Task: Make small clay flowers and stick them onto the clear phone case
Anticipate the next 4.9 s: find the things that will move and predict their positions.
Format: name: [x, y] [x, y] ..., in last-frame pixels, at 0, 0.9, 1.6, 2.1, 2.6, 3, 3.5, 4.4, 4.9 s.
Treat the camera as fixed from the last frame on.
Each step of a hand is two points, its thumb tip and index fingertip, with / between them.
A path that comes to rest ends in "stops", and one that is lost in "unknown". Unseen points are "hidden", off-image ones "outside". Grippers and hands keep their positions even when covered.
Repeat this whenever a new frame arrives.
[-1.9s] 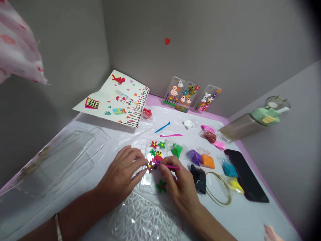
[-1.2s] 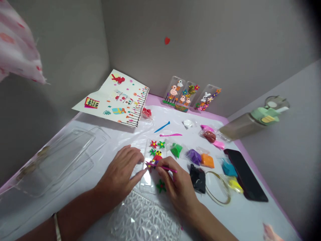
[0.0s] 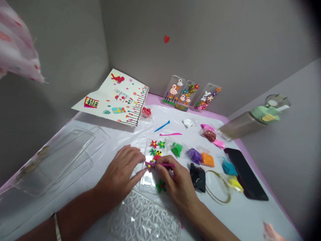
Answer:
pink sculpting tool: [162, 165] [163, 166] [162, 167] [162, 167] [163, 166] [161, 170] [174, 183] outside outside
left hand: [144, 168]/[146, 165] [146, 176]/[145, 164] [145, 175]/[145, 164] [146, 175]/[146, 165] [146, 174]/[146, 166] [146, 175]/[146, 166] [146, 175]/[145, 165] outside unknown
right hand: [159, 165]/[155, 167] [162, 165]/[159, 171] [161, 166]/[156, 172] [160, 166]/[157, 171] [161, 166]/[156, 168] [160, 172]/[152, 171] [171, 185]/[162, 181] unknown

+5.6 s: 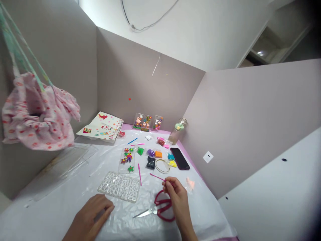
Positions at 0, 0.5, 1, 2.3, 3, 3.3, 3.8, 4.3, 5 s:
pink sculpting tool: [160, 178] [154, 182] stops
left hand: [113, 208]/[111, 215] [95, 199]/[84, 213] [93, 201]/[82, 216] stops
right hand: [167, 181]/[165, 182] [177, 197]/[174, 199] [178, 196]/[176, 201] [179, 196]/[176, 200] [178, 196]/[176, 200] [178, 196]/[176, 200] [178, 196]/[177, 200] [178, 184]/[177, 190] [159, 139]/[161, 137]

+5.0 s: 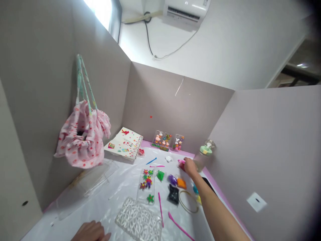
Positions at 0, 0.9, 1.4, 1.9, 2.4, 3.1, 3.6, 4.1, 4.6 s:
bag of bright pink clay: [182, 163] [178, 165] [172, 179] [156, 179] [160, 183] [159, 182] [161, 188] stops
right hand: [181, 162]/[183, 160] [176, 167]/[177, 157] [169, 182]/[171, 173] [167, 184]/[170, 180] [161, 189]/[161, 194] [160, 190]/[160, 196] [164, 186]/[164, 190] [164, 185]/[162, 177] [161, 187]/[163, 184]

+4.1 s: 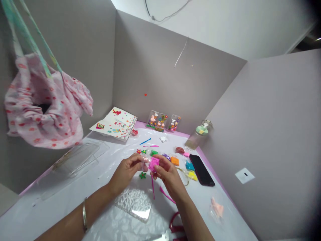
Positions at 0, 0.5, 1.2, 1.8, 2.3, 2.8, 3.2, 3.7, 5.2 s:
bag of bright pink clay: [153, 164] [154, 166] [152, 168] [154, 167] [152, 166] [154, 166] [154, 166] [160, 160] [153, 180]
lump of pink clay: hidden hidden hidden hidden hidden hidden [142, 166] [135, 153] [136, 170]
left hand: [146, 163]/[148, 166] [148, 170]/[154, 164] [148, 171]/[147, 175] [147, 170]/[150, 170] [146, 169]/[144, 172] [145, 170]/[147, 171] [147, 169]/[147, 169] [137, 153]/[140, 158] [148, 168]/[146, 175]
right hand: [155, 165]/[154, 157] [152, 166]/[155, 163] [149, 168]/[152, 168] [152, 166]/[154, 165] [151, 167]/[153, 165] [153, 165]/[154, 163] [152, 166]/[153, 165] [159, 160]/[162, 159] [151, 168]/[152, 172]

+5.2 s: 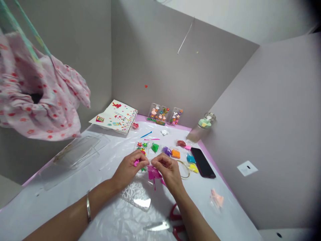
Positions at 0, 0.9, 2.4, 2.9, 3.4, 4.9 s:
bag of bright pink clay: [153, 172] [154, 172] [175, 135] stops
red-handled scissors: [171, 224] [171, 224] [171, 224] [171, 224] [171, 224] [186, 206]
lump of pink clay: [136, 163] [136, 161] hidden hidden hidden [151, 161]
right hand: [152, 160]/[152, 165] [153, 160]/[154, 162] [126, 186]/[138, 153] [114, 217]/[120, 169] [118, 209]/[123, 165] [184, 198]/[178, 189]

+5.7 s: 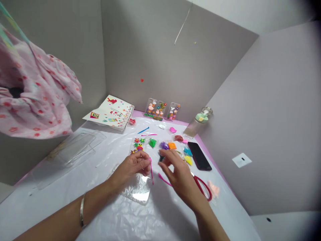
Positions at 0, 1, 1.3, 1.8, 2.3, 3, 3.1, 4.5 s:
lump of pink clay: [149, 159] [141, 160] [140, 161] [140, 149] [133, 147] [133, 155] [133, 156] [135, 151]
tiny pinch of pink clay: hidden hidden hidden [144, 158] [148, 153] [142, 159] stops
left hand: [152, 160]/[149, 162] [140, 163]/[146, 161] [140, 165]/[144, 164] [136, 150]/[139, 149] [133, 147]/[134, 149] [136, 158]/[138, 157] [136, 159]/[136, 160] [136, 152]/[130, 162]
right hand: [163, 163]/[160, 153] [142, 159]/[140, 161] [140, 161]/[140, 165] [145, 159]/[141, 156] [149, 153]/[147, 152] [142, 159]/[139, 160] stops

